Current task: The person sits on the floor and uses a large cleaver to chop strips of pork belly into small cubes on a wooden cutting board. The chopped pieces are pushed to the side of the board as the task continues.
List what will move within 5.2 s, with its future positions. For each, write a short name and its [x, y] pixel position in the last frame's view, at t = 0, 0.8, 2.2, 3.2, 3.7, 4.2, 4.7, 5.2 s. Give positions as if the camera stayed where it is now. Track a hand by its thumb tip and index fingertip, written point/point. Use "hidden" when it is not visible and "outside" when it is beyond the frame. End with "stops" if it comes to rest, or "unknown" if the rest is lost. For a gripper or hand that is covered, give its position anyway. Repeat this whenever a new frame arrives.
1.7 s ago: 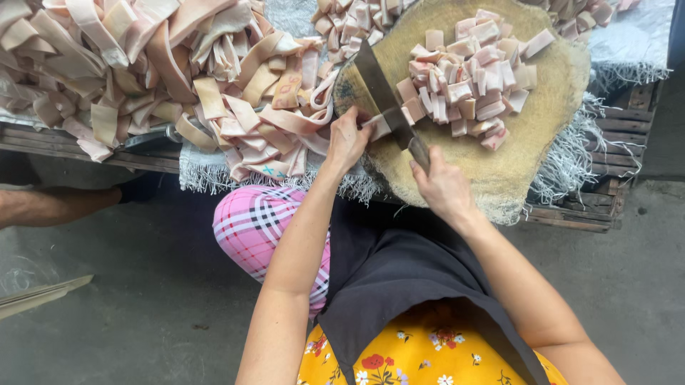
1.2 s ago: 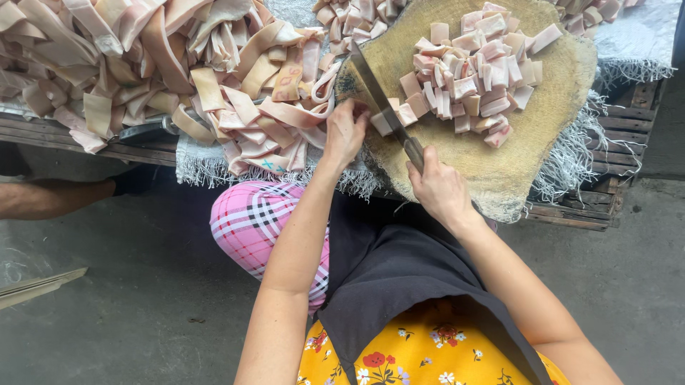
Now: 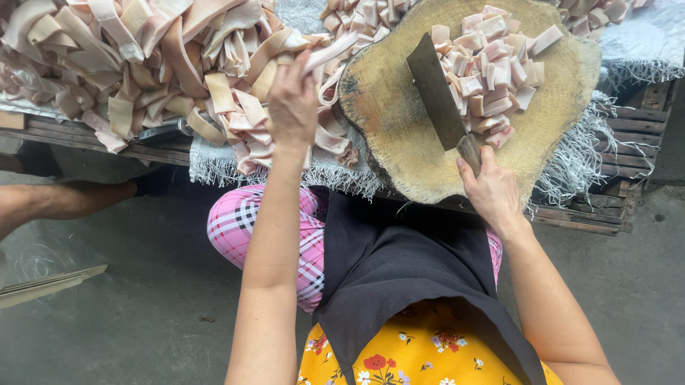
large cleaver: [441, 102] [445, 96] [480, 59] [514, 45] [422, 68] [415, 81] [403, 93] [400, 103]
long pink pork strip: [324, 55] [397, 113] [357, 121] [368, 118] [366, 124] [367, 128] [368, 127] [378, 131]
heap of chopped pork cubes: [490, 73] [473, 71] stops
left hand: [312, 75]/[309, 57] [374, 113]/[358, 106] [325, 128]/[325, 126] [342, 123]/[343, 121] [348, 128]/[343, 126] [357, 130]/[351, 127] [361, 133]/[355, 126] [372, 129]/[363, 123]
right hand: [460, 161]/[477, 155] [458, 158]/[480, 151] [480, 118]/[488, 119] [510, 106]/[525, 105] [446, 137]/[462, 133] [436, 144]/[453, 140] [425, 155]/[444, 149] [423, 160]/[441, 151]

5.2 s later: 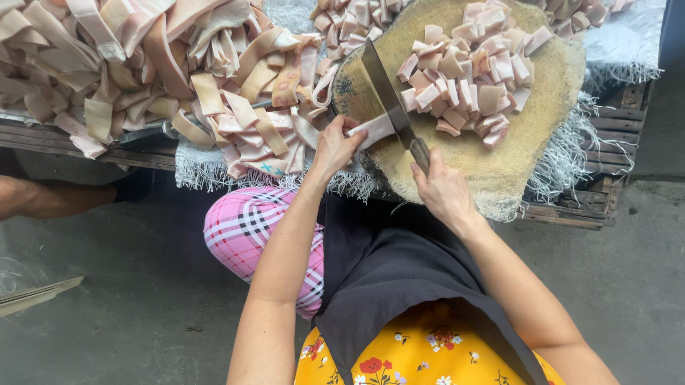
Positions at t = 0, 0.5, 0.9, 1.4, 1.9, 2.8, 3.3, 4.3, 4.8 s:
large cleaver: [392, 103] [388, 101] [446, 66] [419, 73] [378, 96] [430, 100] [428, 98] [439, 43] [443, 44]
cream pork strip: [305, 132] [305, 132] [305, 132] [305, 132] [305, 132] [308, 125] [370, 103] [363, 113] [362, 113]
heap of chopped pork cubes: [471, 73] [471, 73] [471, 73] [471, 73] [471, 73] [479, 66] stops
left hand: [364, 129]/[355, 123] [370, 128]/[362, 123] [371, 125]/[367, 120] [373, 123]/[369, 119] [375, 128]/[369, 122] [308, 110]/[297, 102] [341, 102]/[341, 95] [344, 124]/[337, 118] [347, 121]/[342, 117]
right hand: [416, 160]/[433, 151] [411, 159]/[429, 150] [448, 147]/[461, 141] [439, 155]/[454, 146] [403, 154]/[421, 148] [450, 160]/[467, 150] [447, 159]/[462, 154] [433, 125]/[445, 120] [442, 122]/[455, 117]

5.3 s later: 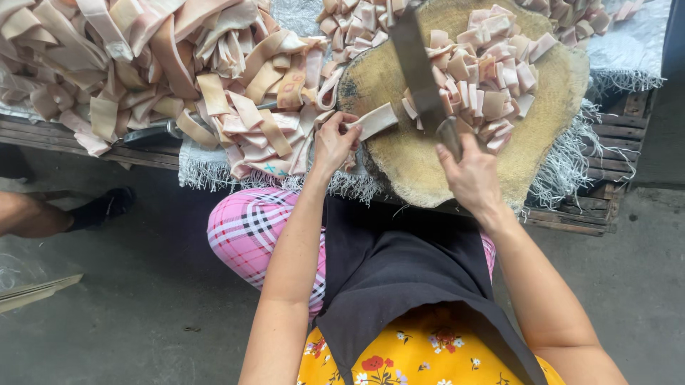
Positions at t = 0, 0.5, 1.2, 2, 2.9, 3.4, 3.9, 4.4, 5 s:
large cleaver: [421, 77] [401, 101] [402, 92] [446, 81] outside outside [522, 75] [523, 74] [473, 100]
heap of chopped pork cubes: [484, 75] [484, 75] [484, 75] [484, 75] outside outside outside outside hidden
left hand: [359, 127]/[356, 121] [364, 126]/[358, 123] [360, 122]/[363, 117] [380, 127]/[378, 124] [467, 44]/[448, 8] outside [404, 67]/[408, 65] [301, 74]/[282, 74] [301, 68]/[290, 59]
right hand: [437, 143]/[451, 144] [424, 159]/[437, 155] [426, 160]/[441, 154] [455, 163]/[463, 158] [475, 65]/[484, 72] [500, 46]/[507, 46] [508, 147]/[523, 147] [507, 146]/[521, 147] [476, 166]/[488, 168]

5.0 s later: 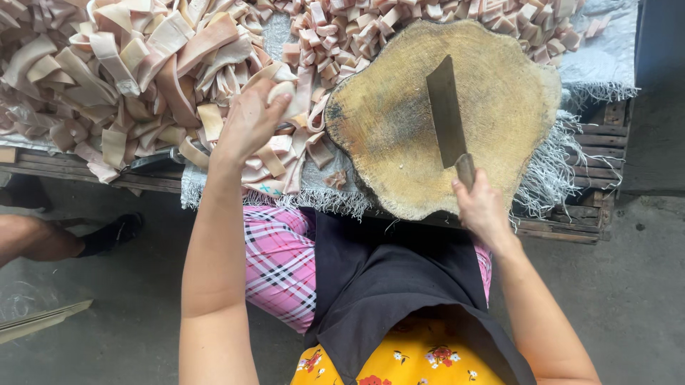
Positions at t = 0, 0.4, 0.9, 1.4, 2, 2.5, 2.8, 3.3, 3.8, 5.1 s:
large cleaver: [448, 118] [443, 119] [393, 91] [434, 80] [414, 84] [421, 86] [386, 115] [376, 120] [409, 95] [422, 113]
wide whitish pork strip: [276, 88] [370, 140] [363, 144] [364, 142] [366, 143] [365, 145] [364, 146] [366, 145] [369, 142] hidden
left hand: [286, 97]/[277, 89] [346, 151]/[341, 144] [335, 152]/[330, 149] [341, 148]/[337, 145] [350, 146]/[345, 142] [355, 146]/[352, 141] [353, 145]/[348, 140] [355, 140]/[350, 137] [351, 135]/[351, 127] [265, 127]/[275, 127]
right hand: [456, 178]/[469, 180] [450, 179]/[462, 177] [409, 165]/[426, 157] [430, 151]/[445, 146] [419, 156]/[432, 149] [422, 156]/[432, 155] [410, 173]/[423, 168] [401, 178]/[416, 173] [413, 169]/[425, 163] [435, 171]/[449, 172]

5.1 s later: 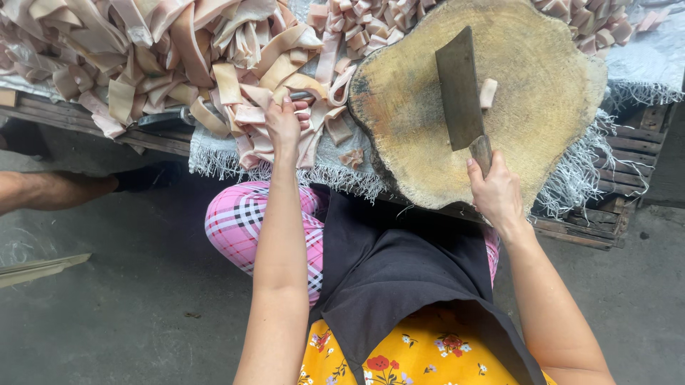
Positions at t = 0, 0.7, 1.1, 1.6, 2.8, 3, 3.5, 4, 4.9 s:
large cleaver: [461, 96] [468, 95] [444, 66] [458, 65] [408, 72] [397, 102] [385, 117] [473, 104] [425, 97]
pork strip with orange skin: [283, 99] [400, 121] [395, 122] [400, 120] [398, 126] [397, 127] [402, 123] hidden hidden
pale pink pork strip: [338, 126] [338, 126] [338, 126] [338, 126] [338, 126] [338, 126] [338, 126] [330, 113] [404, 121]
left hand: [287, 97]/[297, 99] [366, 136]/[377, 104] [365, 127]/[362, 117] [382, 122]/[381, 120] [383, 122]/[381, 119] [382, 122]/[380, 117] [304, 108]/[304, 103] [335, 113]/[329, 102] [382, 122]/[378, 118]
right hand: [469, 160]/[482, 163] [472, 159]/[487, 159] [450, 151]/[461, 143] [458, 146]/[469, 142] [427, 162]/[442, 155] [423, 165]/[438, 158] [413, 182]/[427, 168] [475, 168]/[487, 174] [441, 162]/[455, 157]

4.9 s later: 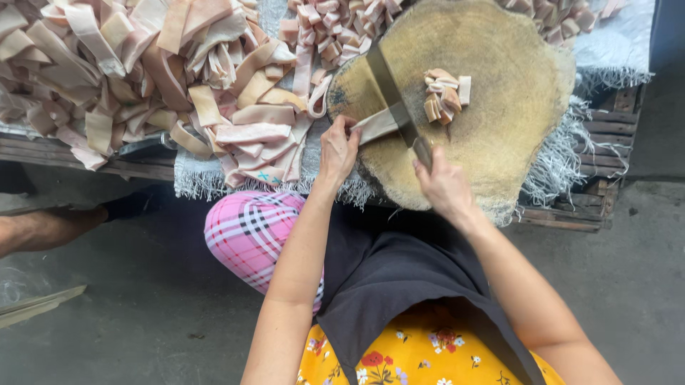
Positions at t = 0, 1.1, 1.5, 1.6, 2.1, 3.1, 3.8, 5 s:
large cleaver: [395, 101] [382, 107] [416, 74] [372, 108] [394, 88] [446, 102] [461, 66] [435, 64]
long thin pink pork strip: [319, 97] [319, 97] [319, 97] [319, 97] [314, 99] [291, 67] [380, 127] [375, 127]
left hand: [356, 128]/[353, 124] [362, 128]/[359, 125] [352, 123]/[354, 116] [354, 121]/[353, 113] [308, 111]/[308, 104] [315, 102]/[313, 93] [344, 142]/[341, 136] [355, 132]/[352, 130]
right hand: [417, 161]/[431, 155] [407, 166]/[421, 158] [423, 156]/[435, 146] [399, 167]/[414, 158] [418, 168]/[430, 166] [457, 167]/[470, 166] [464, 145]/[478, 140] [437, 139]/[449, 132]

